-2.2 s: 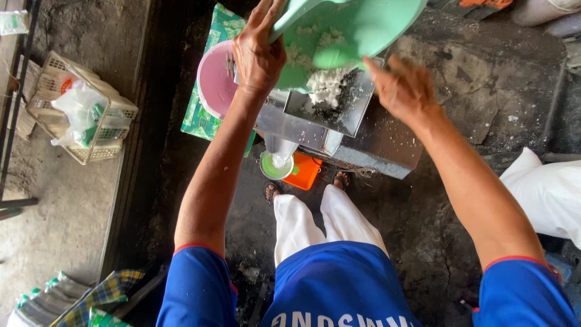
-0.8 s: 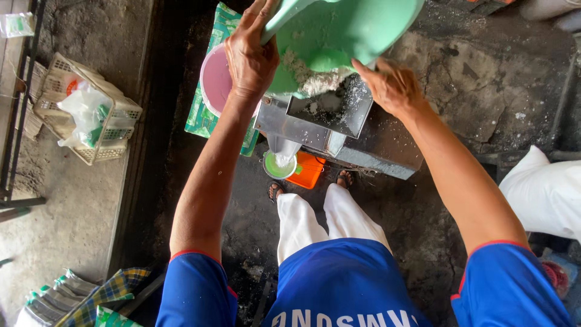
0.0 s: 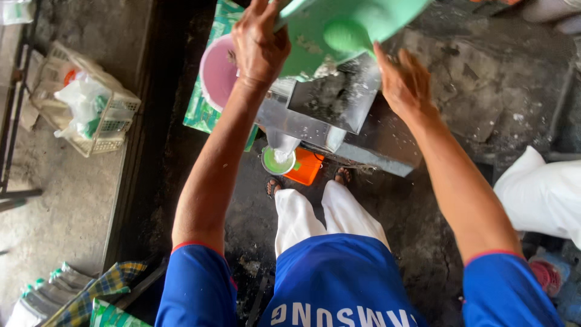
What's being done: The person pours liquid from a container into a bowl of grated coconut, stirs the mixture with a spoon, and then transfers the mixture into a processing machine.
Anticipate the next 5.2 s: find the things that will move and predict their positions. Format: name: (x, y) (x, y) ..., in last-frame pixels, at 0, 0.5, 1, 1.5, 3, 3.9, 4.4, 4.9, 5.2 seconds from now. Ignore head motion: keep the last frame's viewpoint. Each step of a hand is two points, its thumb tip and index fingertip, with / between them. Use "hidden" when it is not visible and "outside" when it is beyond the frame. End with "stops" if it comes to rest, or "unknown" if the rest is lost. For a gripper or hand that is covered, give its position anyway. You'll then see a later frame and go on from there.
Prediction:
green plastic basin: (343, 22) (355, 22) (342, 11) (346, 22) (351, 30) (173, 71) (176, 236) (159, 243) (159, 256)
green plastic spoon: (354, 39) (336, 50) (342, 79) (338, 68) outside (363, 79) (354, 187) (313, 220) (305, 240)
left hand: (272, 32)/outside (281, 26)/outside (273, 25)/outside (275, 35)/outside (280, 35)/outside (170, 138)/(151, 135) (204, 275)/(210, 262) (168, 271)/(168, 289) (173, 284)/(168, 298)
right hand: (384, 78)/(377, 50) (360, 74)/(349, 54) (368, 101)/(361, 79) (364, 93)/(353, 69) (394, 26)/outside (392, 109)/(383, 98) (355, 211)/(357, 203) (311, 241)/(314, 231) (303, 260)/(308, 250)

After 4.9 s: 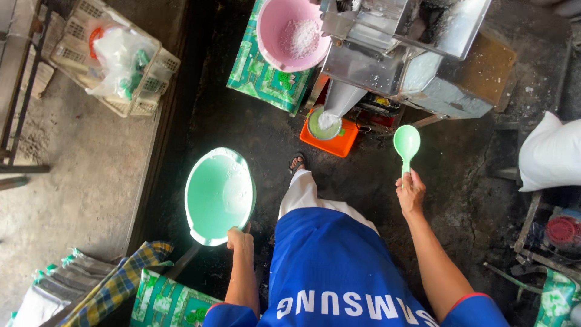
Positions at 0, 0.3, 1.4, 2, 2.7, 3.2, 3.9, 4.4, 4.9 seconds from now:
green plastic basin: (221, 196) (221, 211) (168, 187) (177, 178) (150, 196) (161, 202) (181, 149) (198, 148) (174, 188)
green plastic spoon: (407, 149) (394, 173) (277, 176) (339, 247) (287, 176) (306, 190) (332, 209) (339, 223) (318, 208)
left hand: (234, 224)/(232, 245) (238, 238)/(231, 255) (174, 214)/(170, 222) (173, 207)/(178, 213) (161, 227)/(164, 231) (173, 237)/(172, 236) (179, 182)/(177, 197) (194, 183)/(190, 193) (175, 213)/(177, 225)
right hand: (407, 170)/(405, 162) (394, 192)/(395, 185) (283, 198)/(286, 199) (327, 250)/(322, 254) (284, 193)/(285, 205) unknown

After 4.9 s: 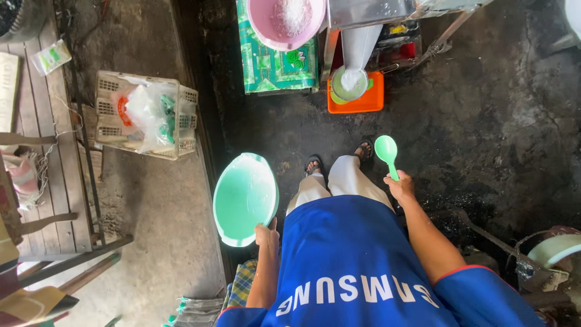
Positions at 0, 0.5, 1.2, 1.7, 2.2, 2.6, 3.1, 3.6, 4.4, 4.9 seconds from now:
green plastic spoon: (388, 155) (388, 160) (387, 162) (386, 165) (381, 161) (379, 162) (386, 167) stops
left hand: (257, 220)/(263, 232) (254, 219)/(258, 233) (258, 218)/(261, 232) (259, 218)/(263, 232) (260, 221)/(263, 235) (258, 221)/(262, 235) (263, 210)/(261, 225) (265, 209)/(265, 223) (262, 214)/(265, 224) (264, 216)/(266, 224)
right hand: (382, 179)/(388, 174) (382, 183)/(386, 179) (381, 185)/(386, 180) (382, 187)/(386, 184) (380, 182)/(384, 179) (378, 177)/(382, 185) (383, 183)/(386, 191) (385, 182)/(389, 188) stops

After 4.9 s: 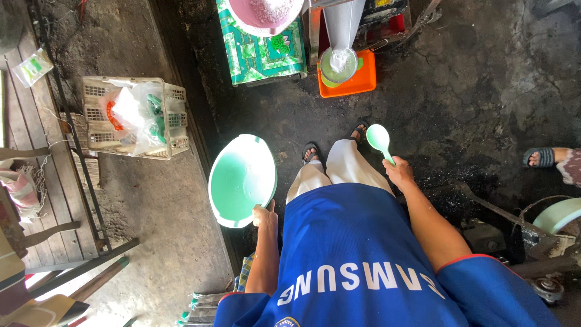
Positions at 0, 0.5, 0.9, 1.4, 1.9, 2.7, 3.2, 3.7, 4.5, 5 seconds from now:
green plastic basin: (242, 181) (245, 179) (239, 177) (262, 153) (253, 130) (231, 94) (272, 104) (253, 102) (259, 108) (246, 165)
green plastic spoon: (380, 144) (393, 135) (399, 120) (414, 75) (417, 61) (408, 34) (472, 20) (451, 33) (434, 34) (376, 33)
left hand: (261, 206)/(264, 213) (261, 198)/(262, 208) (271, 189)/(263, 204) (288, 164)/(284, 183) (274, 150)/(274, 171) (252, 116)/(255, 135) (295, 126)/(297, 145) (280, 120)/(280, 144) (285, 129)/(288, 145) (280, 181)/(285, 196)
right hand: (378, 161)/(384, 163) (390, 152)/(393, 159) (397, 136)/(400, 141) (414, 93)/(419, 97) (413, 80)/(416, 86) (407, 53)/(409, 61) (466, 42)/(467, 51) (444, 53)/(441, 63) (431, 53)/(432, 61) (382, 46)/(390, 53)

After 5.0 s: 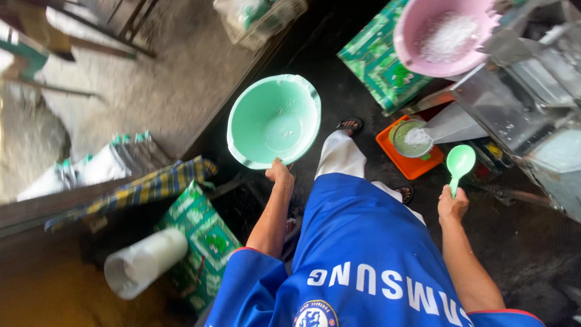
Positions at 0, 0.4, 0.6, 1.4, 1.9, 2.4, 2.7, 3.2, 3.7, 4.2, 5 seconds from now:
green plastic basin: (274, 122) (271, 140) (282, 130) (343, 94) (348, 93) (344, 97) (333, 87) (301, 66) (285, 101) (256, 106) (230, 93)
green plastic spoon: (458, 168) (459, 148) (475, 158) (485, 232) (491, 243) (500, 246) (501, 240) (444, 224) (402, 226) (366, 240) (316, 175)
left hand: (278, 160)/(269, 170) (278, 175)/(274, 184) (291, 166)/(286, 172) (333, 132)/(318, 139) (339, 130)/(325, 136) (339, 132)/(322, 142) (325, 122)/(313, 131) (288, 102)/(276, 110) (270, 130)/(260, 136) (246, 136)/(236, 142) (217, 122)/(209, 127)
right hand: (448, 181)/(446, 191) (448, 164)/(450, 167) (461, 176)/(457, 182) (463, 238)/(451, 243) (470, 246)/(456, 250) (476, 248)/(463, 253) (475, 244)/(463, 249) (421, 227)/(411, 229) (384, 228)/(380, 231) (350, 242)/(346, 244) (304, 185)/(312, 188)

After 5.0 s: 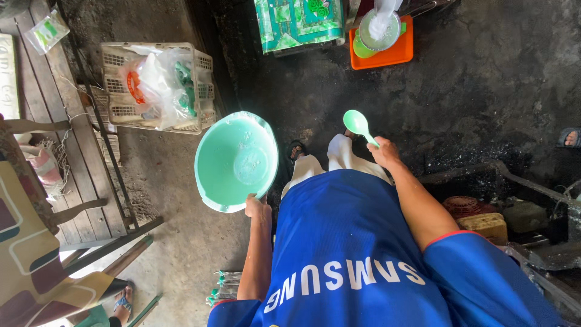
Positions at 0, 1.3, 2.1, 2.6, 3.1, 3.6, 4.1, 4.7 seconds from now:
green plastic basin: (236, 162) (231, 164) (232, 76) (215, 32) (196, 17) (211, 17) (222, 21) (218, 25)
green plastic spoon: (360, 127) (399, 126) (406, 19) (379, 15) (378, 56) (387, 35) (426, 56) (423, 57)
left hand: (254, 190)/(253, 203) (240, 197)/(236, 208) (248, 111)/(242, 127) (228, 74)/(219, 88) (204, 54)/(192, 62) (222, 55)/(208, 58) (225, 55)/(217, 68) (219, 60)/(209, 72)
right hand: (363, 144)/(370, 140) (390, 142)/(386, 150) (397, 43)/(396, 54) (372, 38)/(376, 45) (368, 67)/(367, 77) (378, 51)/(375, 60) (410, 68)/(405, 74) (406, 68)/(402, 74)

